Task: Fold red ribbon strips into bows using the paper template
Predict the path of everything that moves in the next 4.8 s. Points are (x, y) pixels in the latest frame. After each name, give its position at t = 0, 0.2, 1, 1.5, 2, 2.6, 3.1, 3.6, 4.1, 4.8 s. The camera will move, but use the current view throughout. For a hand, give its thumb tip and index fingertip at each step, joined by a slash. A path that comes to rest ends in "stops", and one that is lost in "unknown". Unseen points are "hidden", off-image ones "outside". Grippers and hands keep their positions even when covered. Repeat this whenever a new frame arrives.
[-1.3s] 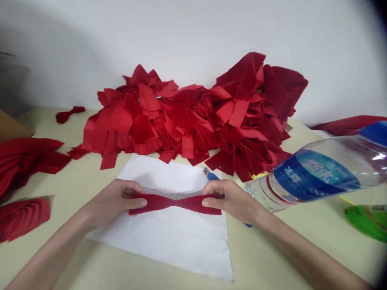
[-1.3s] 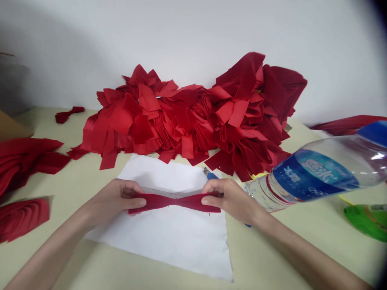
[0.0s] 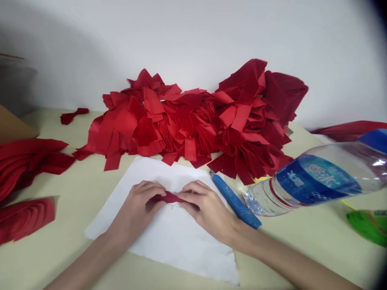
red ribbon bow with pinched center: (173, 197) (175, 199) (180, 208) (186, 218) (186, 217) (188, 198) (186, 200) (184, 197) (182, 200) (172, 215)
left hand: (163, 199)/(168, 196) (166, 203)/(171, 192) (159, 205)/(172, 205) (168, 208)/(169, 212) (167, 208)/(169, 210) (158, 206)/(163, 182) (162, 197)/(161, 192) (155, 193)/(154, 189) (159, 201)/(156, 198) (167, 210)/(169, 213)
right hand: (183, 202)/(174, 198) (184, 202)/(177, 199) (187, 208)/(188, 218) (190, 211)/(189, 228) (190, 218)/(189, 227) (193, 203)/(192, 198) (191, 203)/(192, 201) (211, 197)/(211, 198) (209, 196)/(209, 195) (203, 208)/(203, 204)

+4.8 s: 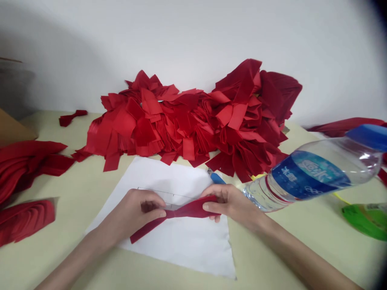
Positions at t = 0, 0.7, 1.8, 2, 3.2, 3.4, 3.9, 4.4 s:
red ribbon bow with pinched center: (171, 213) (172, 215) (176, 212) (176, 211) (180, 203) (177, 199) (178, 193) (178, 190)
left hand: (166, 209)/(168, 211) (164, 214)/(167, 225) (161, 215)/(165, 215) (158, 212)/(164, 215) (151, 203)/(155, 191) (149, 195)/(151, 193) (150, 186)/(148, 189) (145, 193)/(147, 181)
right hand: (201, 205)/(201, 202) (206, 210)/(203, 205) (193, 214)/(192, 213) (194, 212)/(194, 213) (208, 193)/(200, 191) (212, 193)/(205, 191) (211, 188)/(212, 188) (211, 186)/(211, 186)

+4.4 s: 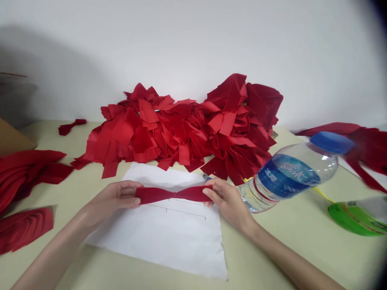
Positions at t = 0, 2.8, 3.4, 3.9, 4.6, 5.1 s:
red ribbon bow with pinched center: (174, 195) (359, 197) stops
flat red ribbon strip: hidden hidden hidden (41, 158) (102, 217) (181, 206)
water bottle with blue label and cap: (288, 176) (288, 176) (288, 176) (297, 174) (310, 170) (310, 170)

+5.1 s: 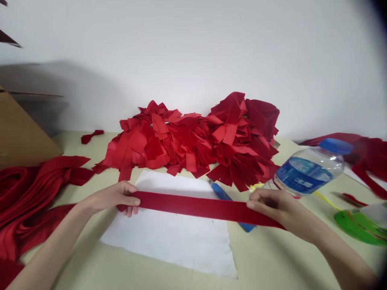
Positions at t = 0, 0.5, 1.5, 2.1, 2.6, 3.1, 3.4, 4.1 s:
flat red ribbon strip: (190, 206) (222, 218) (198, 216) (198, 248) (191, 205) (194, 207) (191, 200) (194, 198)
left hand: (143, 203)/(138, 209) (139, 183)/(142, 180) (194, 207)/(198, 216) (184, 245)/(199, 237) (161, 198)/(164, 194) (160, 197)/(149, 205) (162, 200)/(158, 203) (163, 200)/(154, 207)
right hand: (245, 202)/(251, 210) (311, 230)/(304, 230) (206, 224)/(197, 209) (200, 251)/(200, 240) (219, 207)/(214, 193) (232, 202)/(222, 207) (222, 199)/(222, 198) (226, 194)/(222, 187)

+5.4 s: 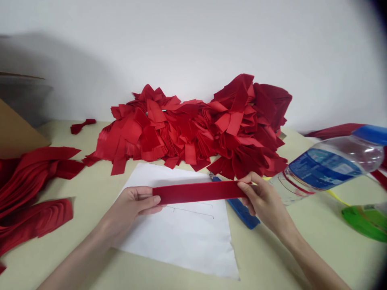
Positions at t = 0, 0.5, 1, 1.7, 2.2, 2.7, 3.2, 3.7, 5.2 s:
flat red ribbon strip: (198, 192) (181, 201) (195, 224) (193, 225) (197, 227) (195, 227) stops
left hand: (163, 196)/(148, 205) (149, 194)/(147, 193) (190, 240)/(179, 238) (154, 201)/(156, 211) (177, 220)/(186, 221) (178, 221)/(184, 219) (178, 220)/(185, 224) (179, 220)/(187, 225) (184, 218)/(187, 221)
right hand: (238, 181)/(244, 189) (232, 186)/(226, 181) (202, 226)/(197, 233) (241, 217)/(239, 220) (217, 216)/(218, 224) (211, 218)/(209, 224) (200, 218)/(195, 214) (200, 218)/(194, 220) (195, 249)/(187, 242)

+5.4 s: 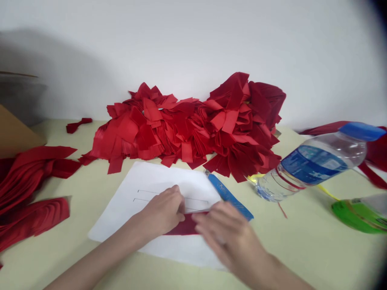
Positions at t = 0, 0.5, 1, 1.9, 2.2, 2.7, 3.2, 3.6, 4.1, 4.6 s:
flat red ribbon strip: (186, 225) (185, 225) (184, 225) (169, 214) (169, 212) (170, 210) (173, 209) (177, 210) (178, 217) (179, 221)
left hand: (180, 213)/(183, 215) (179, 214)/(183, 224) (181, 213)/(182, 224) (168, 205)/(169, 208) (168, 203)/(169, 206) (169, 202)/(170, 201) (172, 202)/(172, 203) (175, 203)/(175, 204) (180, 208)/(183, 213) (178, 208)/(180, 218)
right hand: (204, 223)/(196, 218) (193, 216)/(190, 217) (188, 217)/(188, 219) (203, 221)/(203, 211) (205, 224)/(205, 207) (207, 220)/(207, 209) (210, 207)/(208, 203) (212, 205)/(210, 203) (190, 205)/(185, 204) (185, 208)/(182, 214)

